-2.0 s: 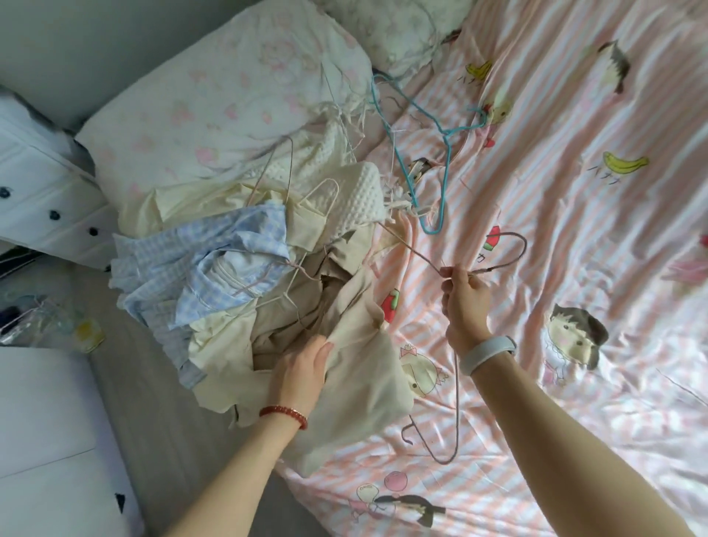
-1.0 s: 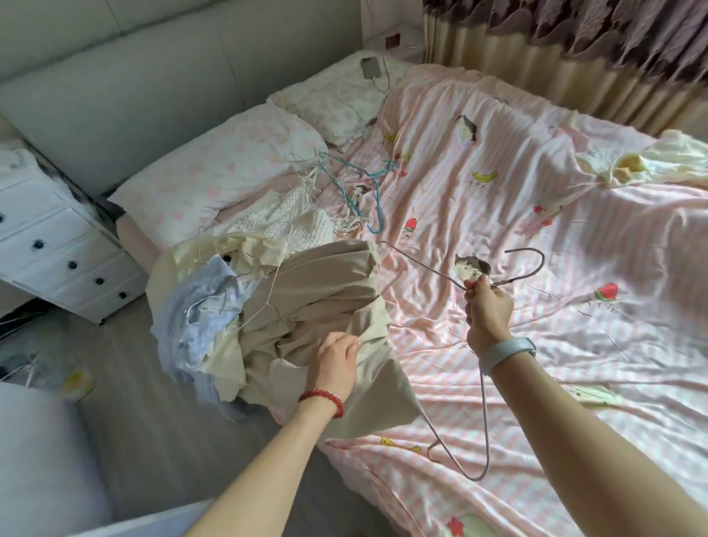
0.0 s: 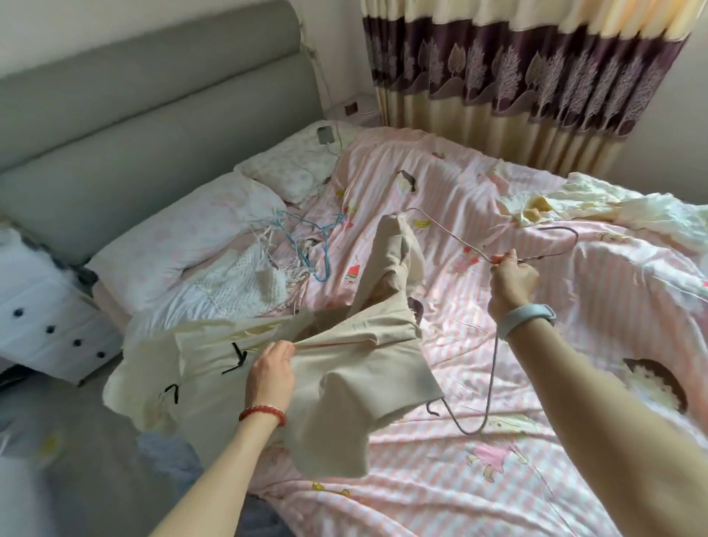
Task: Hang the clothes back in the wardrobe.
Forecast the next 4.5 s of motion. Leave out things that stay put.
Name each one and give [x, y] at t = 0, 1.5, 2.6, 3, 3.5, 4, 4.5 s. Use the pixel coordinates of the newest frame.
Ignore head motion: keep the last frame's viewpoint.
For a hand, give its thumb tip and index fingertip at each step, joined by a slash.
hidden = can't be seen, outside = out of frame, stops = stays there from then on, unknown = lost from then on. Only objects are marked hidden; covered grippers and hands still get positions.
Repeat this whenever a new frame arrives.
beige trousers on hanger: [365, 349] [371, 257] [337, 315] [476, 253] [562, 351] [524, 366] [559, 335]
cream dress with black bows on hanger: [199, 382] [199, 382] [199, 382] [199, 382] [199, 382] [199, 382] [304, 391]
left hand: [284, 348]/[291, 351] [311, 163]/[315, 164] [246, 191]/[264, 206] [416, 85]/[428, 106] [474, 212]/[482, 225] [449, 243]/[450, 256] [431, 341]/[425, 331]
right hand: [509, 250]/[486, 258] outside/[391, 42] [295, 274]/[288, 250] [490, 192]/[473, 184] [528, 282]/[530, 257] [536, 247]/[558, 270] [658, 246]/[650, 260]

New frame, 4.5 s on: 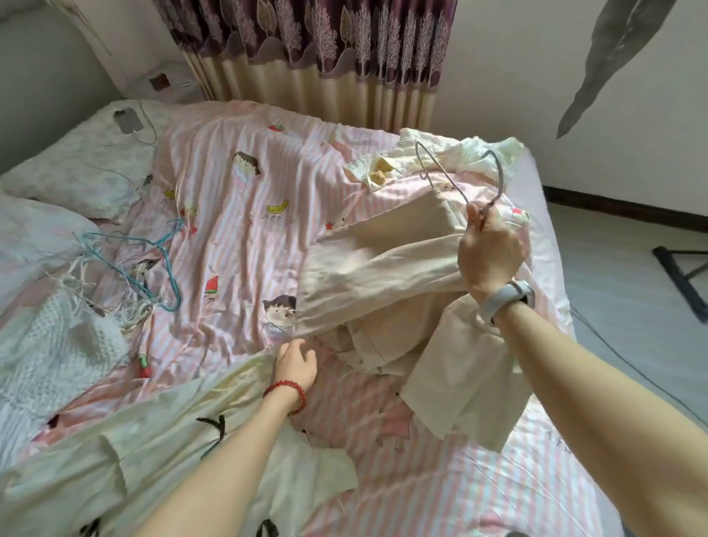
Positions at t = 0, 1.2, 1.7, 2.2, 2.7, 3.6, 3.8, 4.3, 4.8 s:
beige trousers on hanger: [420, 310] [388, 351] [391, 355] [393, 346] [285, 365] hidden hidden hidden hidden
cream dress with black bows on hanger: [188, 454] [160, 465] [154, 474] [196, 475] [115, 531] stops
left hand: [310, 349]/[302, 339] [349, 408]/[344, 414] [348, 426]/[340, 435] [245, 328]/[224, 311] [67, 333]/[87, 311] unknown
right hand: [477, 202]/[474, 215] [407, 289]/[407, 293] [418, 301]/[420, 305] [412, 274]/[410, 280] [103, 249]/[153, 267] unknown

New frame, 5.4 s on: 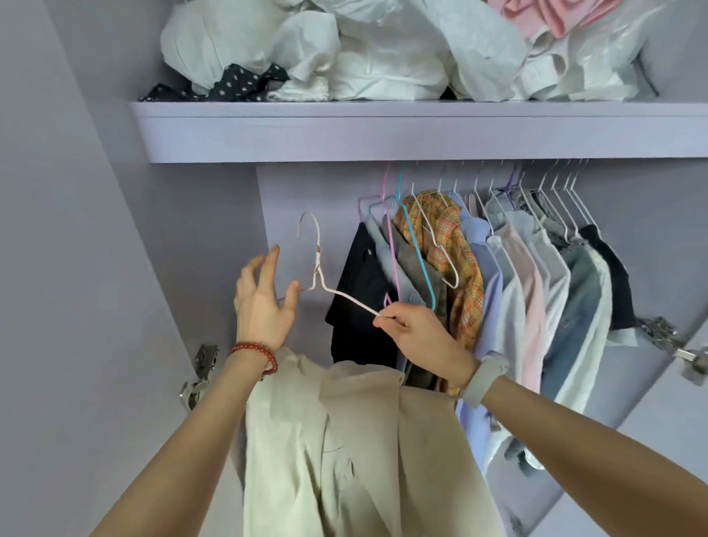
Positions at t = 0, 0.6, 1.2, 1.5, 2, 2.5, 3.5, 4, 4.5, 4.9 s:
beige trousers on hanger: [360, 443] [319, 320] [357, 336] stops
left hand: [294, 282]/[277, 248] [304, 198]/[294, 136] [324, 241]/[318, 186] [410, 367]/[413, 333] outside unknown
right hand: [378, 316]/[374, 324] [373, 229]/[365, 228] [395, 248]/[398, 233] [483, 386]/[484, 361] outside unknown

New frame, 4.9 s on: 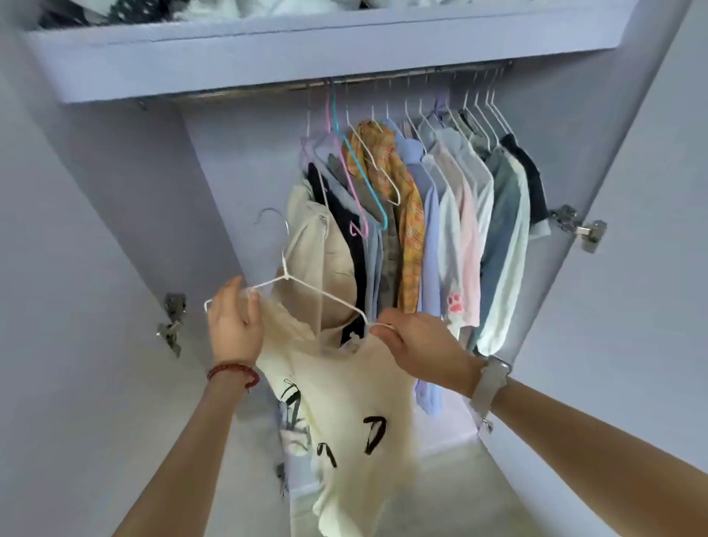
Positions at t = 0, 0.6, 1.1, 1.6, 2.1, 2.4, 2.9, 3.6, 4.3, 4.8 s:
cream dress with black bows on hanger: [348, 410] [284, 286] [316, 269] [284, 247] [317, 296] stops
left hand: [251, 293]/[243, 277] [204, 130]/[177, 68] [226, 126]/[188, 68] [228, 127]/[187, 68] [333, 272]/[322, 239] [487, 442]/[489, 408] outside outside outside outside
right hand: [371, 324]/[382, 332] [331, 204]/[338, 213] [324, 212]/[331, 219] [315, 175]/[324, 181] [402, 306]/[399, 285] [587, 511]/[592, 485] outside outside outside outside

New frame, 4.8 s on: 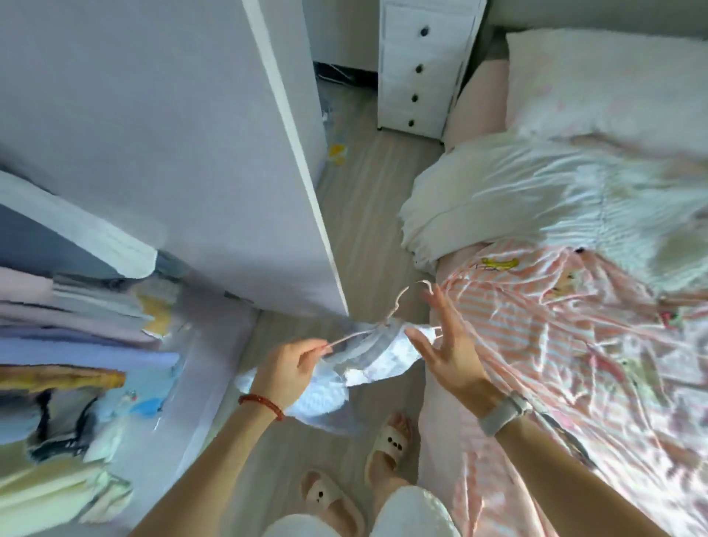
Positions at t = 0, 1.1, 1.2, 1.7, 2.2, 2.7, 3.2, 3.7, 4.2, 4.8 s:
blue gingham dress on hanger: [337, 376] outside outside outside hidden hidden hidden hidden hidden hidden
left hand: [318, 346]/[326, 346] outside unknown

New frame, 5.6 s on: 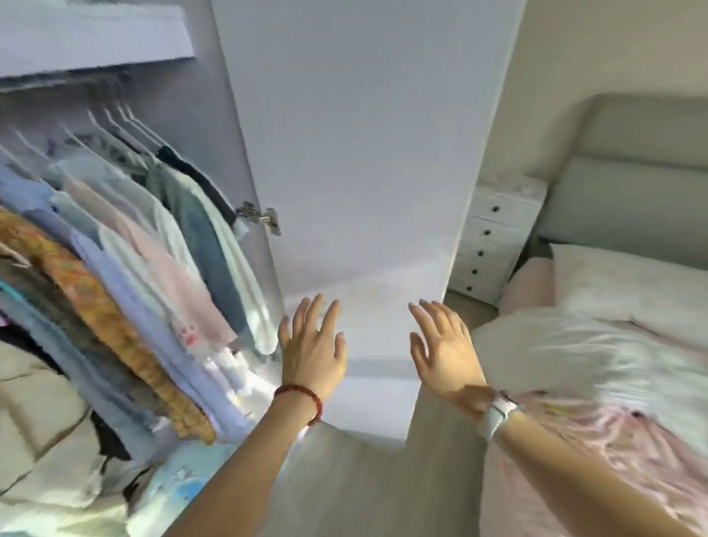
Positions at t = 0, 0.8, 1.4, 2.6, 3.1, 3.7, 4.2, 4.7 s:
white crochet dress on hanger: [586, 354] [586, 354] [621, 379] [621, 372] [566, 403] [437, 533] outside outside
left hand: [337, 332]/[335, 298] [635, 362]/[641, 351] [668, 419]/[660, 407] [627, 335]/[622, 339] [567, 354]/[570, 359] [413, 452]/[397, 477] outside outside
right hand: [416, 337]/[414, 308] outside outside outside [706, 433]/[699, 436] [516, 500]/[508, 515] [311, 460]/[317, 478] outside

